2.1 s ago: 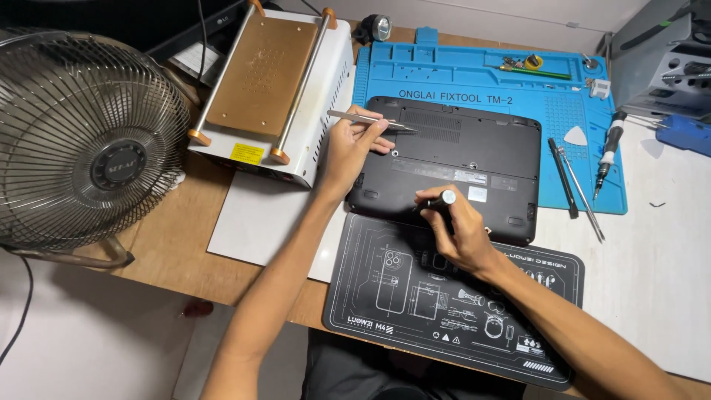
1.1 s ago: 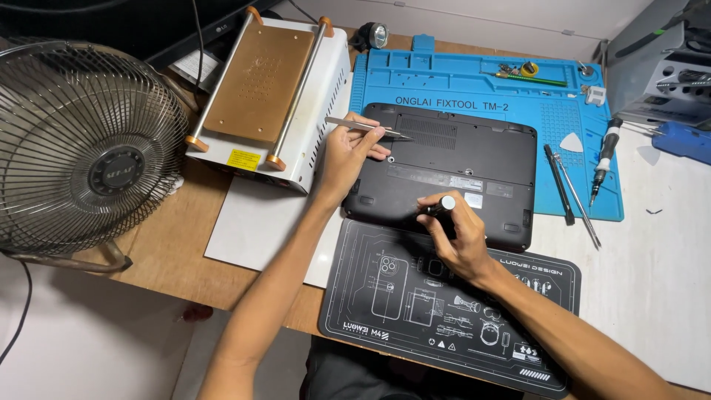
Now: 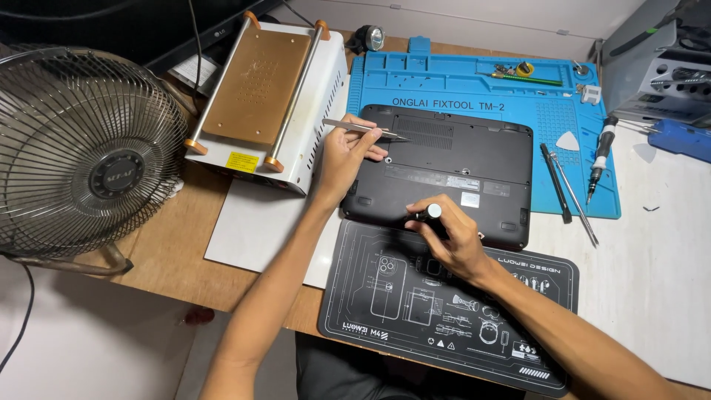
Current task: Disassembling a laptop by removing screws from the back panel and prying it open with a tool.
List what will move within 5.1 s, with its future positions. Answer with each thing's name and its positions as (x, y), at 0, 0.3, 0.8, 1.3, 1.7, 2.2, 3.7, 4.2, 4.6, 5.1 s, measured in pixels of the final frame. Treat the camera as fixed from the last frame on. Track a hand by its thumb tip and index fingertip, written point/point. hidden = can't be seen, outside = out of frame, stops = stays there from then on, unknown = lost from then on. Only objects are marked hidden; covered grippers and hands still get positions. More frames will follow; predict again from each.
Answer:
right hand: (411, 222)/(411, 210) (411, 223)/(410, 213) (413, 223)/(410, 213) (412, 223)/(409, 211) (412, 221)/(410, 210) (409, 225)/(404, 213) (405, 226)/(405, 212) (407, 226)/(427, 209) (404, 223)/(422, 207) (408, 223)/(419, 206)

